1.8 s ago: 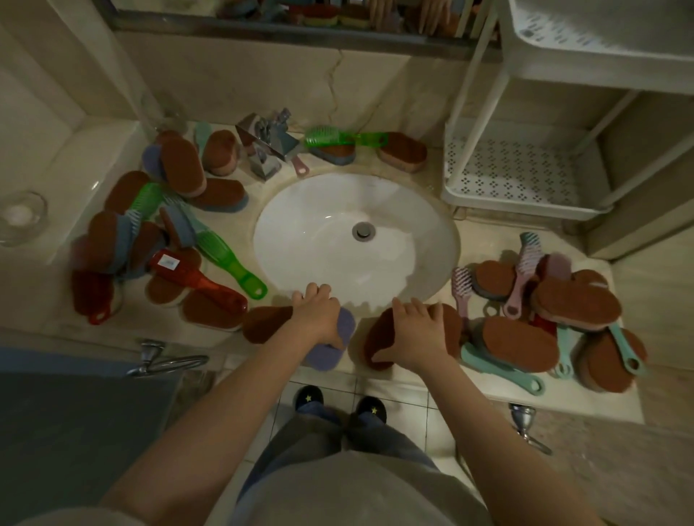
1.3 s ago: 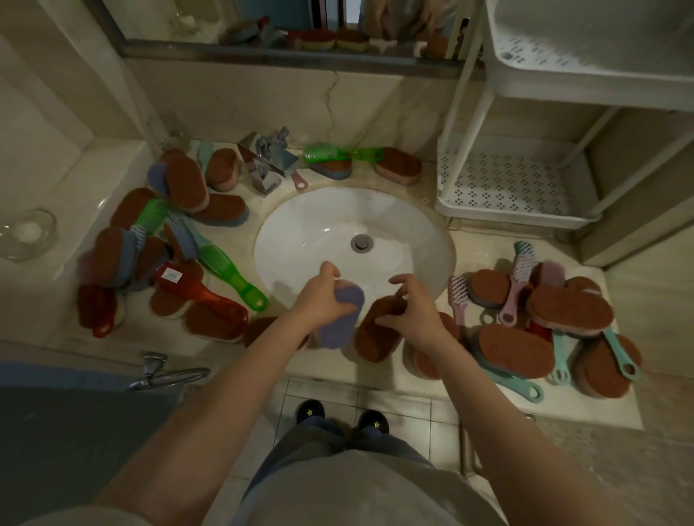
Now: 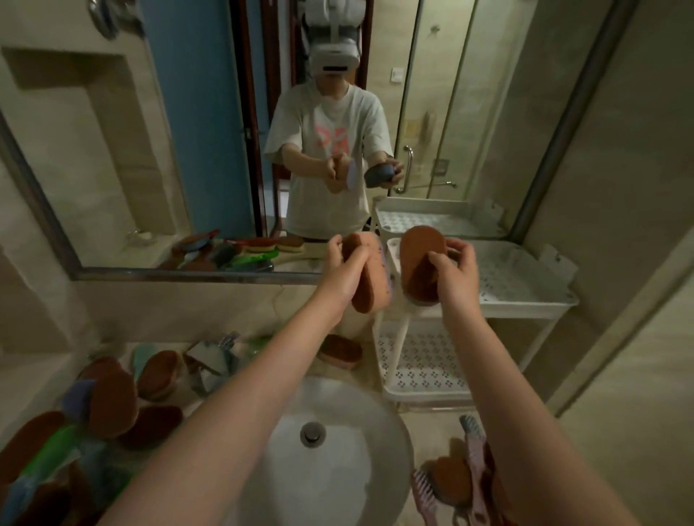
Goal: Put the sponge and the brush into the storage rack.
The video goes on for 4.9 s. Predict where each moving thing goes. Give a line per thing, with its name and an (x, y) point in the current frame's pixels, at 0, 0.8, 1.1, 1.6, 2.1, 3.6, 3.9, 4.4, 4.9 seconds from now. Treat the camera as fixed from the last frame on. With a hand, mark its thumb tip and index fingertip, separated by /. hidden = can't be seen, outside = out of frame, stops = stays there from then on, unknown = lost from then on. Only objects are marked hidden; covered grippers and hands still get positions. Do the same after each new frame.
pink oval sponge with brown top and purple back: (368, 272) (399, 251) (433, 259) (449, 264) (478, 264) stops
blue oval sponge with brown top: (422, 265) (447, 263) (487, 260) (510, 258) (514, 257) (515, 265) stops
pink oval sponge with brown top: outside outside outside outside outside outside outside (382, 523) (379, 489)
left hand: (366, 245)/(343, 234) (397, 224)/(382, 225) (434, 239)/(418, 233) (467, 253)/(430, 237) (483, 275)/(478, 254) (359, 510)/(363, 511) outside (383, 519)/(376, 489) (388, 487)/(375, 470)
right hand: (434, 250)/(442, 241) (439, 275)/(431, 265) (477, 271)/(474, 267) (503, 262)/(498, 256) (520, 272)/(511, 262) outside/(399, 494) outside/(400, 515) (387, 495)/(387, 468) outside/(429, 491)

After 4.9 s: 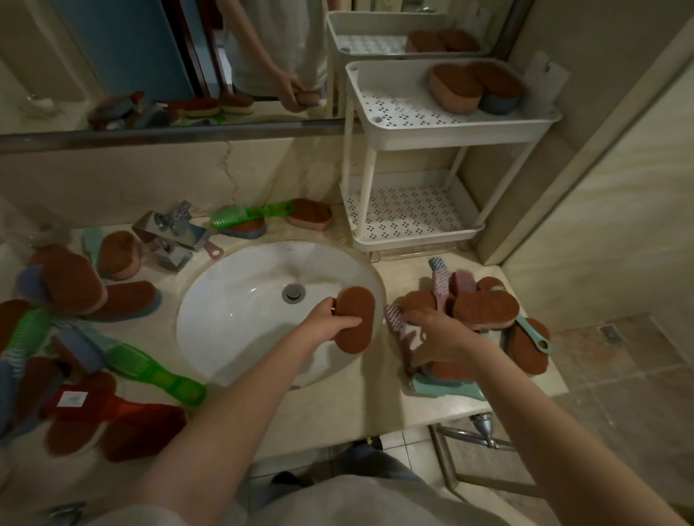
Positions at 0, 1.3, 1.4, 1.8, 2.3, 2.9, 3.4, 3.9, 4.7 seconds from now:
pink oval sponge with brown top: (354, 319) (361, 111) (363, 77) (355, 54) (355, 62) (388, 92) (392, 93) (387, 85) (383, 89)
blue oval sponge with brown top: (447, 363) (433, 127) (435, 91) (417, 83) (406, 84) (423, 74) (423, 76) (422, 77) (425, 86)
left hand: (362, 317)/(350, 308) (365, 106)/(347, 90) (368, 66)/(345, 55) (362, 27)/(323, 24) (352, 30)/(332, 32) (386, 54)/(364, 61) (410, 112)/(388, 78) (405, 97)/(385, 72) (382, 198)/(380, 201)
right hand: (411, 362)/(399, 317) (413, 90)/(443, 42) (419, 40)/(455, 0) (401, 41)/(433, 13) (398, 110)/(393, 93) (425, 89)/(417, 82) (425, 92)/(418, 83) (420, 92)/(418, 80) (431, 192)/(430, 187)

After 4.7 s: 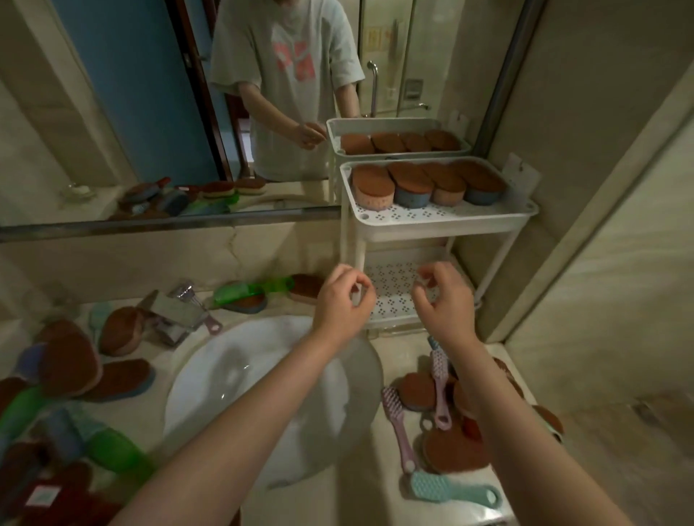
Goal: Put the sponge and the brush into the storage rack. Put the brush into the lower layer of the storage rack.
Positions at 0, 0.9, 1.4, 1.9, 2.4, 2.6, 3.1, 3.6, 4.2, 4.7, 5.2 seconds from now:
pink oval sponge with brown top: (464, 399) (467, 378) (419, 343) (376, 351) (369, 342) (369, 338) (312, 321) (316, 320) (397, 297) (475, 183) (474, 204)
pink handled brush: (440, 386) (440, 386) (440, 386) (437, 378) (431, 350) (422, 329) (366, 287) (359, 298) hidden hidden (367, 291)
left hand: (370, 287)/(368, 290) (424, 387)/(411, 358) (422, 353)/(408, 337) (379, 357)/(370, 352) (373, 350)/(364, 344) (371, 346)/(362, 340) (316, 329)/(307, 326) (321, 327)/(312, 322) (389, 305)/(374, 291) (436, 190)/(421, 172) (425, 204)/(420, 197)
right hand: (418, 282)/(418, 276) (449, 384)/(458, 363) (422, 319)/(436, 327) (444, 404)/(450, 388) (439, 374)/(442, 385) (427, 348)/(424, 354) (373, 297)/(369, 300) (366, 288)/(365, 290) (413, 274)/(410, 269) (500, 166)/(515, 166) (476, 201)/(490, 187)

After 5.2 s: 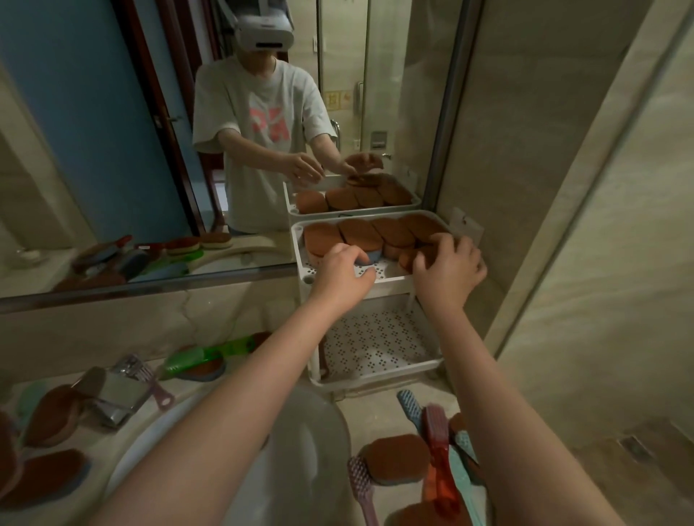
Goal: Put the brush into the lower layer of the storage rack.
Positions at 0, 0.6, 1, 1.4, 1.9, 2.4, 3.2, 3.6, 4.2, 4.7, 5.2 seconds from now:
pink oval sponge with brown top: (425, 258) (443, 257) (435, 259) stops
pink handled brush: (362, 491) (362, 491) (362, 491) (362, 491) (369, 509) (342, 471) (350, 382) (353, 376) (355, 381) (347, 381) (354, 359)
red translucent brush: (439, 456) (439, 456) (439, 456) (439, 456) (432, 456) (428, 452) (411, 364) (411, 350) (416, 350) (413, 331) (410, 331)
left hand: (370, 265)/(367, 257) (368, 269)/(368, 270) (347, 383)/(343, 389) (348, 474)/(332, 459) (375, 491)/(349, 461) (350, 450)/(332, 426) (364, 365)/(361, 366) (364, 358)/(364, 362) (366, 364)/(365, 367) (358, 364)/(358, 366) (353, 336)/(356, 338)
right hand: (422, 258)/(435, 243) (403, 267)/(403, 260) (386, 384)/(385, 366) (397, 445)/(399, 415) (427, 457)/(448, 417) (435, 446)/(443, 441) (419, 372)/(412, 367) (414, 354)/(430, 353) (425, 369)/(418, 375) (421, 349)/(424, 358) (375, 364)/(372, 376)

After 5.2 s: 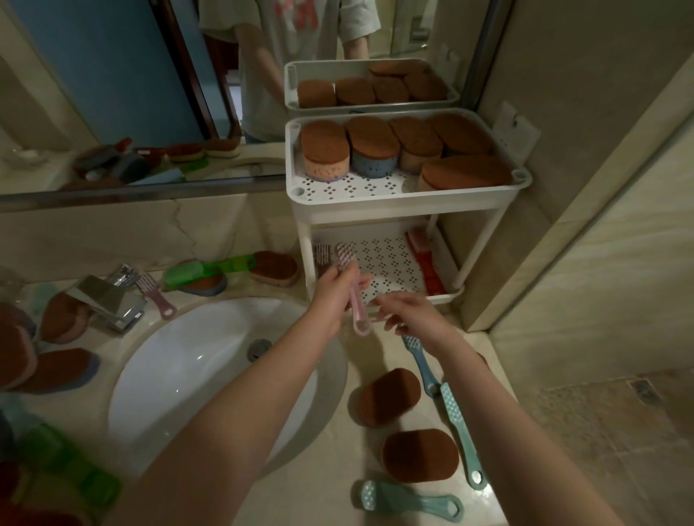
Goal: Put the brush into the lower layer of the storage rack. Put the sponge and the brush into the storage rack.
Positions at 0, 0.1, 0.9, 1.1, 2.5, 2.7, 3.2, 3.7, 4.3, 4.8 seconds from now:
pink handled brush: (354, 287) (354, 277) (342, 273) stops
blue oval sponge with brown top: (388, 397) (388, 397) (388, 397) (388, 397) (350, 368) (344, 362) (298, 345) (272, 310) (274, 313) (279, 297)
blue handled brush: (422, 362) (422, 362) hidden hidden (406, 356) (401, 356) (377, 300) (365, 273) (350, 269) (351, 272)
left hand: (354, 262)/(359, 265) (356, 254)/(363, 255) (318, 284)/(304, 278) (321, 285)/(307, 277) (361, 377)/(334, 356) (357, 371)/(333, 353) (315, 348)/(294, 335) (289, 311)/(270, 303) (293, 314)/(273, 303) (293, 316)/(278, 281)
right hand: (377, 295)/(372, 307) (368, 305)/(367, 312) (342, 288)/(343, 282) (342, 294)/(342, 281) (411, 355)/(415, 357) (407, 356)/(408, 356) (377, 299)/(382, 301) (370, 277)/(365, 274) (351, 267)/(353, 259) (279, 271)/(278, 243)

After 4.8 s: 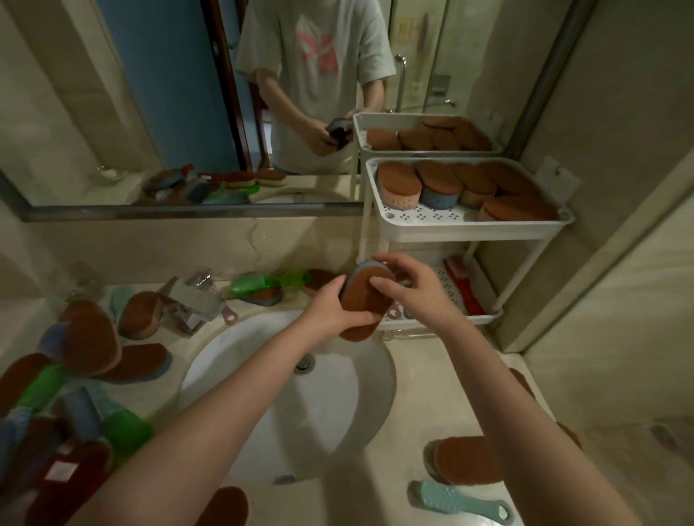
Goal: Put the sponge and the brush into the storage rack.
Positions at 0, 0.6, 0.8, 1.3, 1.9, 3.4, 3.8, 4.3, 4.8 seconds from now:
blue oval sponge with brown top: (367, 300) (438, 201) (427, 208) (443, 209) stops
mint green handled brush: (542, 413) (542, 413) (542, 413) (542, 413) (542, 413) (436, 355) (425, 354) (414, 340) (412, 332)
mint green handled brush: (520, 429) (520, 429) (520, 429) (520, 429) (520, 429) (520, 429) (494, 423) (466, 354) (439, 334)
left hand: (379, 316)/(364, 288) (414, 196)/(406, 176) (414, 210)/(413, 204) (433, 212)/(432, 198) (402, 331)/(405, 331) (429, 368)/(434, 383) (416, 369)/(420, 384) (411, 355)/(420, 364) (410, 351)/(418, 360)
right hand: (372, 278)/(371, 256) (461, 166)/(473, 170) (458, 193)/(471, 184) (467, 206)/(464, 205) (470, 335)/(474, 324) (467, 368)/(478, 374) (491, 411)/(488, 405) (465, 322)/(452, 326) (432, 331)/(423, 339)

